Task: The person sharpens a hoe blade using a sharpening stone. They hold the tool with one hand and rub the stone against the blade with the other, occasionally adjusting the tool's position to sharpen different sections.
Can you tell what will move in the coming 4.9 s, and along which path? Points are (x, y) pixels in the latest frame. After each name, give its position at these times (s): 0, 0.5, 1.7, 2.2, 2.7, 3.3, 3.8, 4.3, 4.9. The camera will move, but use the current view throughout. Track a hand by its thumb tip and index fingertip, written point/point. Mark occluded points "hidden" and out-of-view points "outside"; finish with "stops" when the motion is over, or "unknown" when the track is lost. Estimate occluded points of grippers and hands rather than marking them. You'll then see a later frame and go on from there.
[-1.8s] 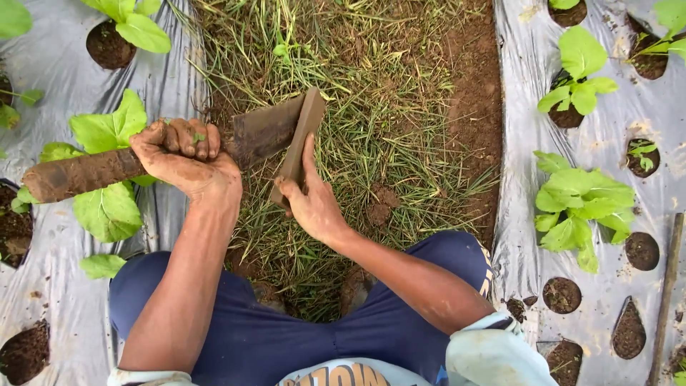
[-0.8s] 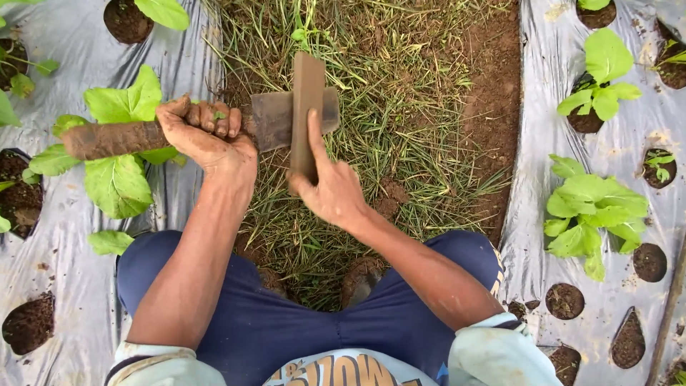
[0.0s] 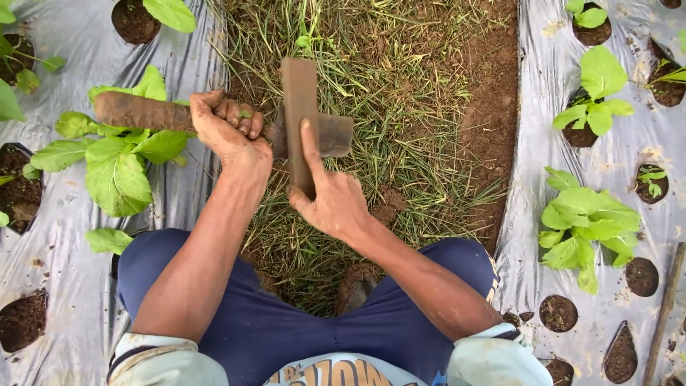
small hoe with wooden handle: (223, 123) (217, 120) (198, 120) (182, 122) (180, 123) (197, 118) (193, 121) (216, 122) (219, 125)
long brown sharpening stone: (301, 129) (296, 117) (345, 94) (324, 131) (308, 142) (343, 108) (296, 153) (311, 122) (288, 152)
left hand: (202, 94)/(212, 117) (191, 88)/(198, 114) (183, 86)/(191, 117) (163, 87)/(172, 118) (161, 87)/(170, 119) (179, 86)/(185, 117) (168, 91)/(181, 115) (196, 92)/(205, 118) (197, 94)/(206, 117)
right hand: (291, 184)/(303, 122) (290, 176)/(303, 115) (320, 130)/(355, 83) (299, 168)/(329, 118) (288, 186)/(313, 131) (318, 140)/(353, 98) (279, 206)/(301, 145) (292, 176)/(314, 117) (279, 207)/(292, 146)

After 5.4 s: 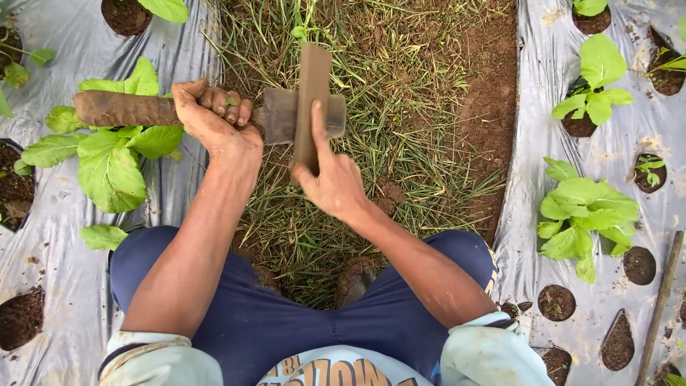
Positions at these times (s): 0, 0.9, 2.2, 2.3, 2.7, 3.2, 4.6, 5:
small hoe with wooden handle: (210, 112) (195, 110) (201, 121) (198, 118) (197, 118) (199, 119) (211, 123) (207, 127)
long brown sharpening stone: (311, 113) (328, 110) (331, 115) (331, 118) (316, 141) (310, 147) (337, 113) (330, 125)
left hand: (186, 82)/(196, 107) (168, 80)/(184, 105) (192, 87)/(198, 115) (192, 88)/(198, 116) (191, 88)/(197, 114) (186, 87)/(195, 113) (205, 97)/(208, 121) (203, 96)/(207, 121)
right hand: (294, 160)/(316, 101) (305, 146)/(334, 101) (313, 133)/(344, 101) (312, 136)/(343, 105) (296, 165)/(329, 128) (291, 175)/(324, 136) (324, 124)/(353, 102) (314, 132)/(342, 114)

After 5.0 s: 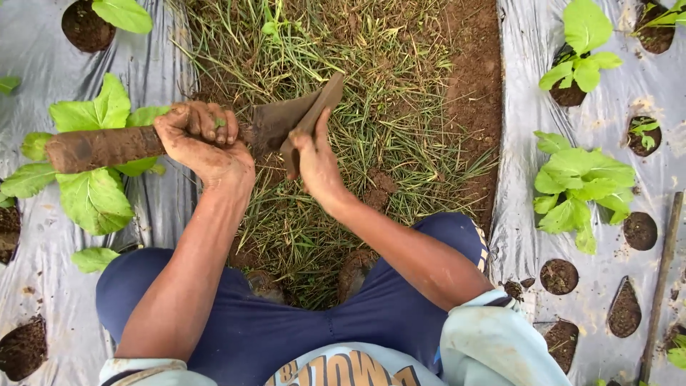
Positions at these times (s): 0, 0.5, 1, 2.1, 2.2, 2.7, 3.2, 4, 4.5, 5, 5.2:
small hoe with wooden handle: (187, 137) (180, 136) (182, 139) (179, 132) (183, 131) (182, 125) (198, 127) (182, 123) (154, 129) (172, 127) (177, 131)
long brown sharpening stone: (313, 123) (299, 135) (305, 136) (287, 135) (299, 106) (277, 127) (269, 99) (290, 107) (293, 121) (313, 125) (312, 123)
left hand: (178, 106)/(186, 131) (171, 106)/(178, 132) (176, 111)/(183, 134) (162, 105)/(169, 130) (167, 101)/(175, 125) (167, 98)/(176, 121) (186, 101)/(193, 123) (161, 93)/(170, 120) (138, 96)/(149, 125) (158, 98)/(169, 123) (168, 100)/(177, 126)
right hand: (297, 132)/(325, 111) (285, 157)/(313, 123) (291, 151)/(317, 125) (271, 181)/(292, 122) (285, 148)/(308, 94) (265, 184)/(277, 116) (268, 164)/(276, 97) (274, 160)/(291, 98) (279, 161)/(299, 107) (300, 139)/(323, 112) (301, 137)/(327, 111)

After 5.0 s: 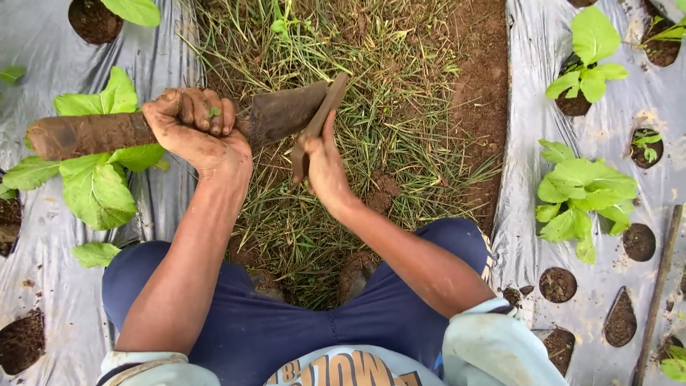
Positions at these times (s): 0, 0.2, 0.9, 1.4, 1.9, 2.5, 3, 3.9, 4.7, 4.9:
small hoe with wooden handle: (180, 123) (185, 128) (148, 90) (211, 78) (151, 82) (161, 89) (157, 83) (154, 83) (122, 86) (132, 84)
long brown sharpening stone: (319, 124) (319, 123) (308, 108) (309, 116) (265, 158) (263, 151) (272, 145) (283, 128) (286, 157) (289, 141)
left hand: (167, 94)/(177, 120) (177, 96)/(185, 123) (121, 63)/(146, 69) (225, 58)/(223, 49) (132, 49)/(119, 57) (158, 55)/(165, 56) (148, 42)/(172, 60) (150, 51)/(149, 57) (59, 52)/(92, 52) (99, 50)/(127, 38)
right hand: (307, 138)/(330, 112) (308, 136)/(334, 111) (308, 159)/(320, 102) (320, 139)/(319, 97) (287, 207)/(276, 147) (281, 210)/(274, 143) (279, 189)/(282, 137) (290, 163)/(289, 117) (298, 204)/(289, 145) (296, 178)/(293, 129)

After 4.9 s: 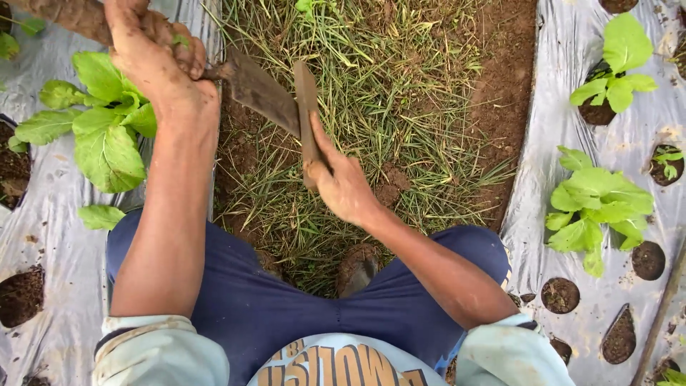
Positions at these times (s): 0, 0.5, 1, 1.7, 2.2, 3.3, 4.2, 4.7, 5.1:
small hoe with wooden handle: (150, 45) (130, 50) (148, 50) (178, 57) (201, 64) (195, 62) (183, 67) (140, 58) (154, 59)
long brown sharpening stone: (309, 124) (305, 133) (307, 130) (297, 151) (302, 131) (297, 140) (307, 109) (308, 149) (320, 130)
left hand: (117, 3)/outside (65, 9)/(105, 17) outside/(134, 28) (165, 16)/(182, 19) (199, 26)/(213, 42) (205, 31)/(211, 39) (184, 34)/(196, 48) (75, 14)/(110, 27) (96, 19)/(121, 44)
right hand: (312, 163)/(314, 112) (311, 177)/(311, 120) (308, 157)/(311, 116) (307, 194)/(302, 138) (310, 176)/(306, 119) (298, 184)/(304, 129) (305, 144)/(309, 97) (310, 186)/(313, 135) (323, 150)/(322, 113)

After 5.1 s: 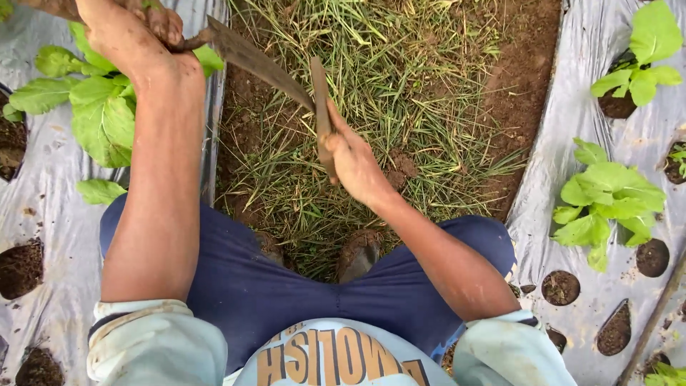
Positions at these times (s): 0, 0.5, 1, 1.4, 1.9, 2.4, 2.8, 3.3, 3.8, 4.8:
small hoe with wooden handle: (152, 32) (184, 11) (167, 36) (192, 46) (215, 66) (211, 59) (208, 66) (210, 58) (181, 58) (252, 100)
long brown sharpening stone: (324, 116) (352, 135) (365, 66) (291, 107) (298, 94) (285, 113) (289, 116) (334, 70) (313, 100) (334, 103)
left hand: outside/(117, 14) outside outside outside/(186, 6) (216, 26)/(228, 26) (205, 20)/(213, 19) (198, 27)/(210, 30) (223, 23)/(225, 33) (186, 27)/(192, 27) (291, 77)/(276, 97)
right hand: (327, 137)/(327, 99) (361, 126)/(343, 134) (362, 123)/(365, 85) (302, 168)/(312, 106) (291, 151)/(316, 92) (280, 169)/(301, 105) (294, 176)/(305, 105) (321, 116)/(352, 62) (306, 152)/(325, 86) (315, 129)/(351, 101)

